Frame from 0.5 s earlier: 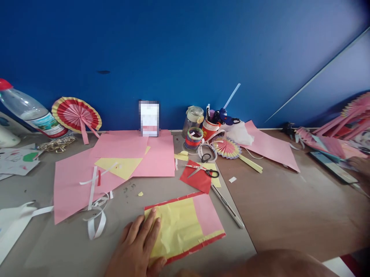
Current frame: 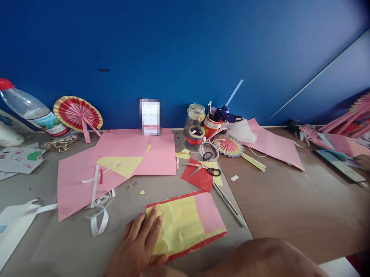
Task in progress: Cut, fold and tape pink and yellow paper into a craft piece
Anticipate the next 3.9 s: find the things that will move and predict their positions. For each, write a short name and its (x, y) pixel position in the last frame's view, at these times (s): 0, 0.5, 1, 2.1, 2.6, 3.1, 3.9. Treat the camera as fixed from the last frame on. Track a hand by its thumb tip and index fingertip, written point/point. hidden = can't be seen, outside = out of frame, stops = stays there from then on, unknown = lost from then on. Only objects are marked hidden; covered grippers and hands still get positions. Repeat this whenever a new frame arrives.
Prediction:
creased yellow paper sheet: (178, 225) (178, 225) (169, 233) (181, 221) (181, 221) (184, 219) (184, 220)
white tape roll: (209, 152) (209, 152) (209, 152) (209, 152) (209, 152) (205, 149) (230, 132)
left hand: (162, 249)/(161, 220) (163, 248)/(163, 221) (162, 256)/(162, 220) (166, 249)/(162, 219) (163, 238)/(163, 208) (174, 217)/(175, 207) (170, 214)/(175, 205)

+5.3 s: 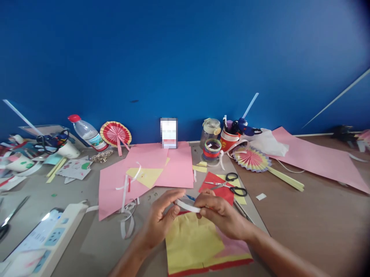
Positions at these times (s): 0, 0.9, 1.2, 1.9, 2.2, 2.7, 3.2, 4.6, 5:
white tape roll: (188, 204) (190, 198) (189, 195) (193, 196) (192, 200) (195, 203) (194, 200) (188, 199) (189, 196)
left hand: (179, 206)/(184, 192) (176, 197)/(178, 195) (178, 196)/(180, 195) (184, 205)/(187, 202) (181, 204)/(183, 202) (178, 200)/(184, 201) (179, 204)/(177, 187) unknown
right hand: (198, 210)/(198, 217) (207, 206)/(197, 197) (200, 214)/(196, 208) (205, 189)/(203, 200) (203, 199)/(201, 196) (208, 206)/(206, 208) (201, 212)/(202, 219) (200, 210)/(198, 217) (192, 211)/(191, 214)

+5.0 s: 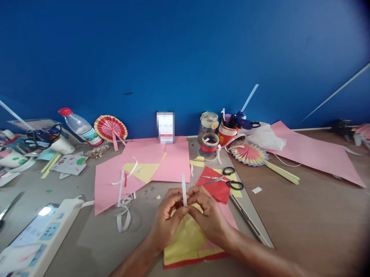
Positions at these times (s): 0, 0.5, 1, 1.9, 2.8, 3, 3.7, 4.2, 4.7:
white tape roll: (184, 191) (185, 195) (194, 189) (199, 183) (203, 189) (207, 190) (215, 199) (218, 187) (225, 187)
white strip of tape: hidden hidden hidden (185, 202) (190, 201) (192, 201) (193, 201) (197, 201) (198, 201)
left hand: (187, 206)/(190, 202) (178, 205)/(189, 200) (178, 206)/(181, 186) (181, 208)/(183, 204) (175, 200)/(176, 205) stops
right hand: (188, 205)/(187, 208) (196, 205)/(193, 208) (191, 206)/(190, 207) (195, 198)/(192, 198) (204, 196)/(200, 195) (207, 197)/(205, 198) (213, 198)/(223, 209) (221, 198)/(225, 204) (221, 201)/(225, 202)

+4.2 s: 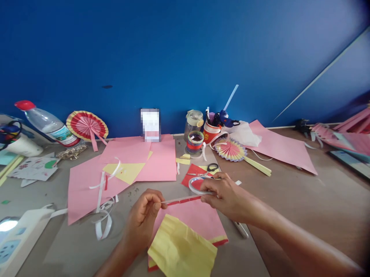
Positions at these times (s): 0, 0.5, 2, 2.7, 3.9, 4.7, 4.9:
creased yellow paper sheet: (182, 249) (182, 249) (182, 249) (182, 249) (182, 249) (168, 251) (170, 257)
white tape roll: (200, 185) (207, 184) (209, 181) (210, 173) (226, 168) stops
white strip of tape: (182, 199) (183, 199) (189, 199) (197, 195) (179, 209) (154, 190) (157, 193)
left hand: (158, 200)/(160, 206) (159, 199)/(160, 206) (159, 199)/(159, 207) (167, 210)/(169, 221) (160, 214)/(165, 218) (137, 209)/(146, 201) (144, 209)/(152, 202)
right hand: (205, 194)/(208, 200) (205, 197)/(208, 198) (219, 195)/(212, 196) (218, 186)/(213, 188) (187, 212)/(178, 206) outside/(165, 252) (181, 266)/(172, 231)

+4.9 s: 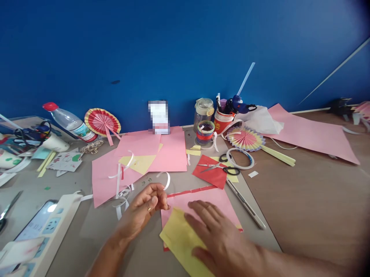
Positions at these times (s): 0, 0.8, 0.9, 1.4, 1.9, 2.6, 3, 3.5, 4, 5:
creased yellow paper sheet: (183, 240) (177, 244) (196, 233) (200, 155) stops
white strip of tape: (168, 182) (167, 176) (158, 175) (190, 214) (185, 219) (187, 218) (180, 210) (179, 202) (180, 200) (189, 197)
left hand: (156, 196)/(163, 190) (158, 193)/(163, 187) (151, 190)/(156, 184) (157, 220)/(169, 227) (160, 223)/(170, 229) (160, 223)/(172, 226) (162, 209)/(164, 212) (165, 200)/(161, 208) (163, 201)/(161, 208) (161, 202)/(161, 207)
right hand: (194, 249)/(184, 217) (194, 241)/(180, 206) (205, 215)/(192, 191) (207, 146)/(204, 141) (208, 146)/(206, 143) (196, 185)/(188, 172) (197, 207)/(198, 216) (200, 202)/(191, 204) (202, 195)/(203, 203) (205, 196)/(200, 195)

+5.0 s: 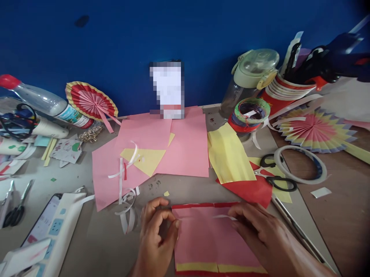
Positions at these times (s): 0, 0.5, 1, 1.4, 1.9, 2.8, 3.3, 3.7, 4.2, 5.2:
white strip of tape: (211, 217) (203, 217) (204, 214) (202, 212) (203, 209) (202, 206) (200, 208) (201, 211) (206, 226) (203, 211)
left hand: (172, 218)/(173, 225) (170, 213)/(173, 219) (170, 209)/(173, 216) (169, 207)/(172, 213) (171, 206)/(173, 212) (172, 206)/(172, 211) (172, 206)/(172, 211) (171, 210)/(172, 215) (172, 229)/(176, 234) (170, 206)/(173, 213)
right hand: (235, 220)/(227, 215) (235, 217)/(227, 220) (238, 214)/(229, 205) (238, 213)/(228, 200) (237, 209)/(228, 194) (239, 208)/(228, 206) unknown

